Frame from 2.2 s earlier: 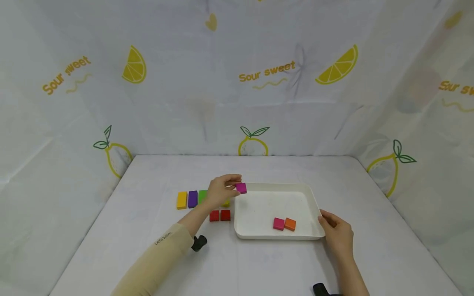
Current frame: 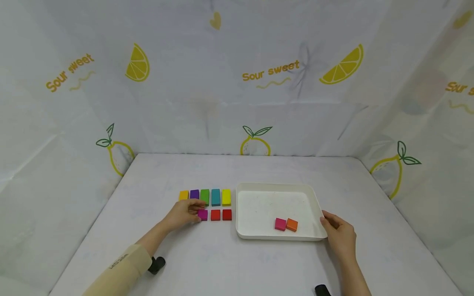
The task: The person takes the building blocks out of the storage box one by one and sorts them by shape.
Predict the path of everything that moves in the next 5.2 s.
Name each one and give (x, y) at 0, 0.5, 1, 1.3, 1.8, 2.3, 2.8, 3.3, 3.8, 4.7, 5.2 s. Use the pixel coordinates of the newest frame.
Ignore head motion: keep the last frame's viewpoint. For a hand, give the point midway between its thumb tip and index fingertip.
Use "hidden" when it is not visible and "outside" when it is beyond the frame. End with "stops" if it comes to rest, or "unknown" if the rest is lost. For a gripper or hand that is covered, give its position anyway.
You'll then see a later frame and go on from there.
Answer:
pink square block: (280, 224) (280, 224) (280, 224) (280, 224) (280, 224) (280, 224) (281, 224) (282, 222) (272, 209) (205, 199) (191, 206)
left hand: (209, 213) (211, 203) (247, 199) (269, 206) (291, 217) (292, 222) (289, 222) (290, 221) (279, 206) (211, 195) (196, 203)

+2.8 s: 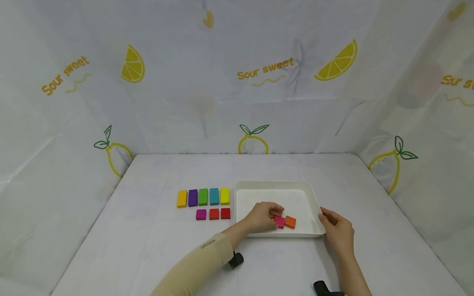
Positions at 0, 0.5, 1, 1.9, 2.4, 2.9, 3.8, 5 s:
pink square block: (279, 222) (280, 219) (269, 207) (203, 198) (189, 206) (188, 212) stops
left hand: (287, 220) (288, 219) (277, 204) (209, 194) (194, 202) (194, 208) (196, 212) (222, 199)

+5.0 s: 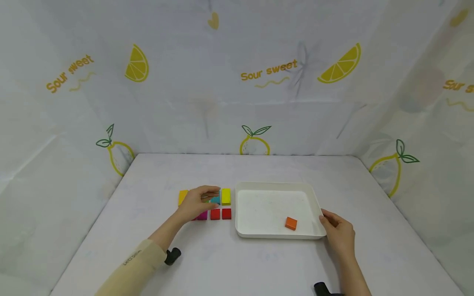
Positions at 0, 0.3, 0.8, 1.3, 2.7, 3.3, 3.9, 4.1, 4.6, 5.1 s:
orange square block: (291, 224) (291, 224) (291, 224) (291, 224) (288, 217) (267, 198) (219, 191) (207, 193) (183, 207) (178, 213)
left hand: (224, 199) (242, 204) (278, 213) (302, 219) (297, 217) (275, 196) (226, 188) (214, 190) (190, 204) (186, 209)

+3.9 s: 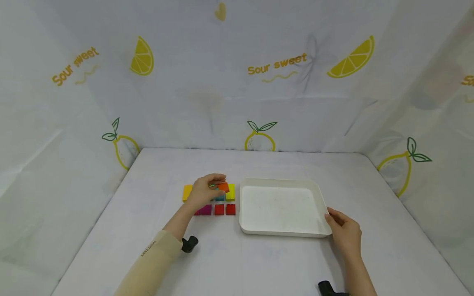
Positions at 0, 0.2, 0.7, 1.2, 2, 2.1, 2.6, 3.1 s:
orange square block: (224, 187) (211, 189) (188, 202) (183, 208) stops
left hand: (231, 185) (219, 186) (194, 200) (190, 205) stops

